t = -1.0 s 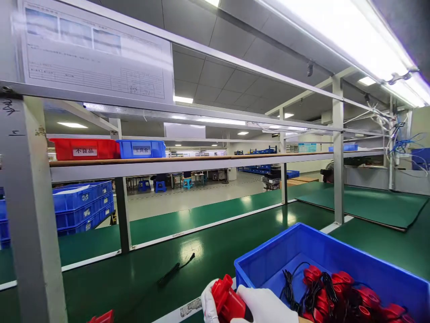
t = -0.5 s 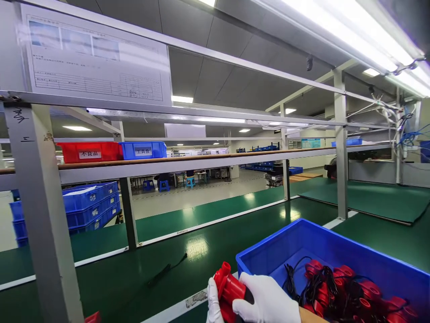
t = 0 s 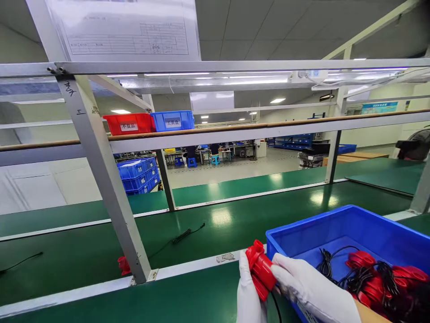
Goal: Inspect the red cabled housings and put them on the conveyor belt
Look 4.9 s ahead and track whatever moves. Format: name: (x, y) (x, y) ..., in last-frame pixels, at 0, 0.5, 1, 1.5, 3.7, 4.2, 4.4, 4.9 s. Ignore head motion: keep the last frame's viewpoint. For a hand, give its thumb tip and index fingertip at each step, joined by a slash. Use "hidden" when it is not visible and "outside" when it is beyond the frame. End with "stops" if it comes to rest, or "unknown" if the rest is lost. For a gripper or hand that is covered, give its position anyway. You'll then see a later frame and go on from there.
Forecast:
red housing with black cable: (261, 269) (265, 274) (272, 281) (265, 275) (210, 239) stops
red housing with black cable: (361, 262) (361, 262) (361, 262) (361, 262) (350, 245) (247, 244) (247, 253) (262, 262)
left hand: (242, 250)/(258, 256) (234, 253)/(256, 246) (262, 294)/(246, 252) (261, 287)/(231, 255) (257, 262)/(252, 236) (254, 263)/(234, 226) (230, 240)/(242, 232) (238, 247)/(250, 243)
right hand: (269, 269)/(281, 284) (273, 303)/(278, 291) (279, 306)/(291, 311) (285, 286)/(272, 287) (348, 233)/(355, 236) (248, 219)/(258, 226) (246, 227)/(249, 233) (263, 277)/(264, 265)

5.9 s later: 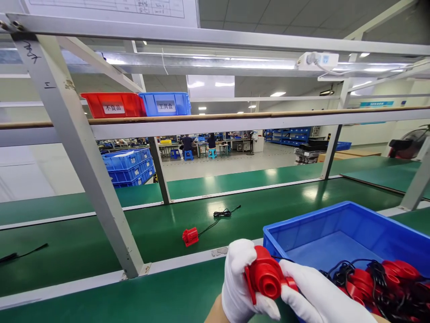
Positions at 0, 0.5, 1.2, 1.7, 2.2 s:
red housing with black cable: (267, 276) (272, 261) (294, 206) (318, 138) (287, 213)
left hand: outside/(252, 256) (285, 295)/(249, 235) (272, 273)/(265, 244) (260, 274)/(260, 260) (256, 264)/(259, 259)
right hand: (280, 289)/(275, 291) (291, 261)/(277, 269) (314, 199)/(320, 223) (318, 138)/(321, 147) (283, 205)/(287, 205)

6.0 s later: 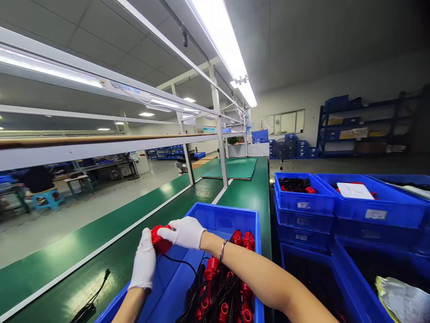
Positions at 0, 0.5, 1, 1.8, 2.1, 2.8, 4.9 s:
red housing with black cable: (161, 239) (148, 247) (123, 257) (110, 272) (110, 265) (72, 273) hidden
left hand: (149, 227)/(161, 229) (145, 229)/(160, 233) (130, 236)/(152, 238) (125, 242)/(152, 236) (123, 248)/(143, 234) (129, 254)/(128, 231) outside/(139, 288)
right hand: (156, 236)/(174, 239) (160, 235)/(173, 243) (157, 252)/(171, 251) (153, 271)/(168, 260) (149, 261)/(167, 262) (161, 234)/(163, 234) (159, 269)/(149, 261)

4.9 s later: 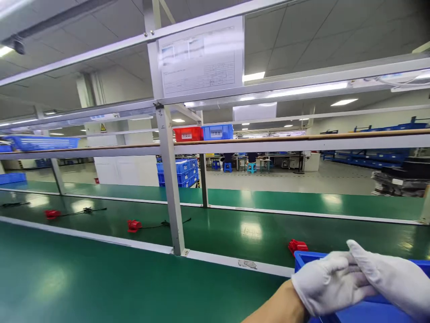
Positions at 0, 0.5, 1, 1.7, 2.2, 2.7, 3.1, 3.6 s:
white glove: (329, 283) (289, 307) (317, 288) (313, 305) (313, 308) (316, 310) (318, 306) (322, 279)
left hand: (362, 266)/(389, 262) (331, 297)/(327, 309) unknown
right hand: (361, 265)/(347, 248) (308, 296)/(322, 315) (324, 253)/(328, 274) (315, 265)/(319, 288) (315, 268)/(325, 293) (316, 267)/(332, 296) (319, 263)/(328, 290) (331, 251)/(329, 269)

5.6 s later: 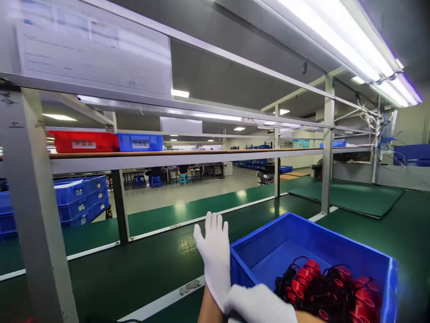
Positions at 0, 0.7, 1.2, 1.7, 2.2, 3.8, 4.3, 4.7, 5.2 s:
red housing with black cable: hidden (294, 280) (287, 275) (238, 235) (226, 254) (188, 216) (186, 247) stops
red housing with black cable: hidden hidden hidden hidden hidden (295, 278) (295, 278) (300, 279) (258, 240)
left hand: (197, 224)/(208, 212) (218, 252)/(222, 242) (222, 247)/(226, 244) (234, 257)/(229, 238) (215, 258)/(228, 251) unknown
right hand: (213, 255)/(208, 255) (307, 296)/(307, 288) (295, 281)/(297, 278) (242, 230)/(260, 236) (236, 282)/(241, 276) (198, 222)/(204, 219) (212, 222)/(217, 219) (298, 278)/(301, 271) (262, 230)/(266, 233)

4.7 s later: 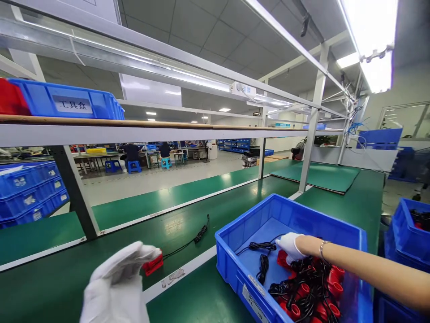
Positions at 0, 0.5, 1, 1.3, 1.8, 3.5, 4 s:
red housing with black cable: (286, 259) (251, 234) (208, 260) (204, 275) (212, 287) hidden (213, 220)
left hand: (101, 273)/(129, 252) (242, 257)/(226, 232) unknown
right hand: (282, 257)/(284, 250) (252, 218)/(256, 220) (220, 265)/(222, 256) (223, 293)/(222, 262) (232, 293)/(238, 294) unknown

